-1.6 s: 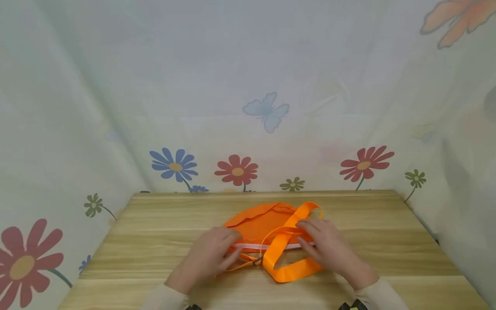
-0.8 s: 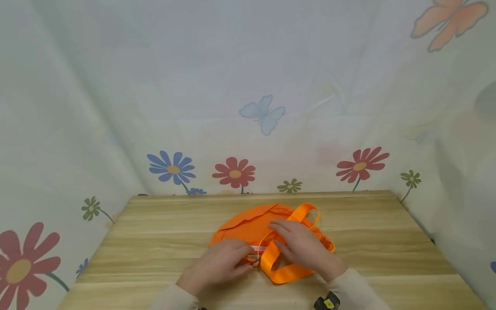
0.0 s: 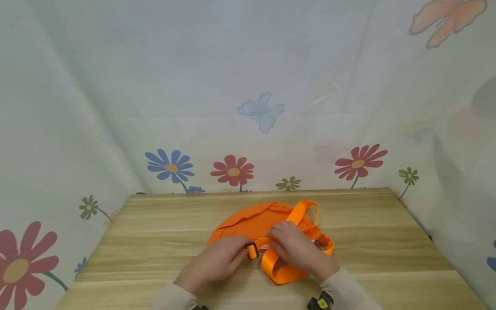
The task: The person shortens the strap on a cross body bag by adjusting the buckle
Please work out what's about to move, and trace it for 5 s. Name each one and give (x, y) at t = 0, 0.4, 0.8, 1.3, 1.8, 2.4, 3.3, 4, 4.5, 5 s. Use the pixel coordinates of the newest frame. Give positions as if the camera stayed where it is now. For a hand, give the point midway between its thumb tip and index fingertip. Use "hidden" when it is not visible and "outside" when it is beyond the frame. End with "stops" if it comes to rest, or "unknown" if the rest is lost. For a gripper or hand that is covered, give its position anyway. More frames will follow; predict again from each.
left hand: (248, 245) (248, 237) (252, 243) (252, 238) (252, 232) (252, 231) (248, 229) (251, 230) (247, 228) (247, 227)

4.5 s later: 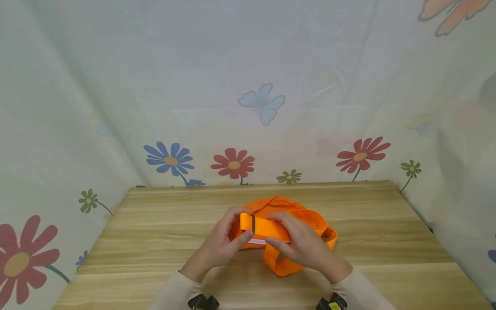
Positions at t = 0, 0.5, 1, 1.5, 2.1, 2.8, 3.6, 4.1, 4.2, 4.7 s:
left hand: (248, 222) (248, 221) (253, 227) (248, 222) (249, 224) (251, 231) (256, 234) (254, 236) (253, 235) (236, 234)

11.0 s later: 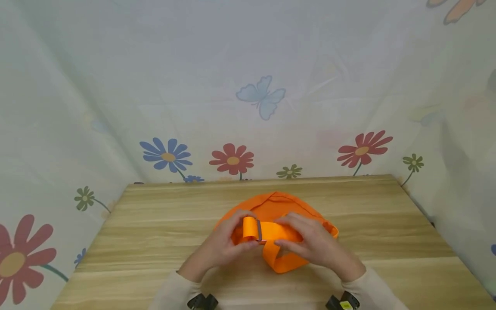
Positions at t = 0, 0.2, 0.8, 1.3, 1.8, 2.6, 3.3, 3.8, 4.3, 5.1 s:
left hand: (253, 227) (250, 229) (253, 232) (258, 236) (258, 238) (248, 235) (232, 237) (225, 237) (235, 241) (265, 231)

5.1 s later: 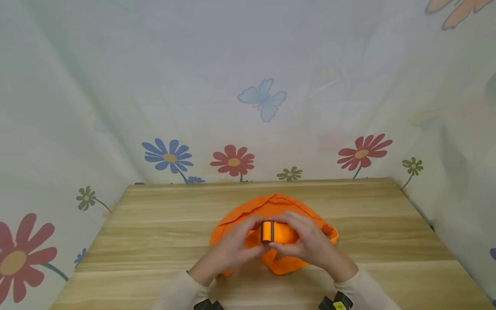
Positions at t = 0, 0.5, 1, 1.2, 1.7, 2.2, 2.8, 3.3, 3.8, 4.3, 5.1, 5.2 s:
left hand: (266, 231) (255, 227) (254, 229) (254, 227) (256, 227) (260, 229) (254, 226) (258, 228) (256, 228) (250, 223) (257, 233) (258, 234)
right hand: (264, 231) (273, 229) (273, 233) (272, 233) (269, 233) (264, 236) (271, 233) (265, 234) (269, 233) (276, 232) (270, 233) (270, 234)

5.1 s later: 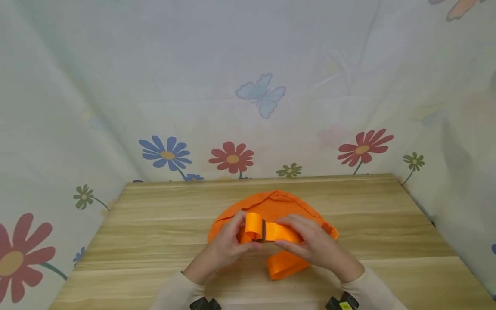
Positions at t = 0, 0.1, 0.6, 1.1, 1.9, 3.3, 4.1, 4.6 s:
left hand: (256, 232) (257, 232) (259, 235) (260, 239) (256, 236) (233, 238) (219, 239) (223, 237)
right hand: (269, 232) (268, 232) (265, 233) (264, 235) (267, 234) (271, 232) (276, 231) (282, 226)

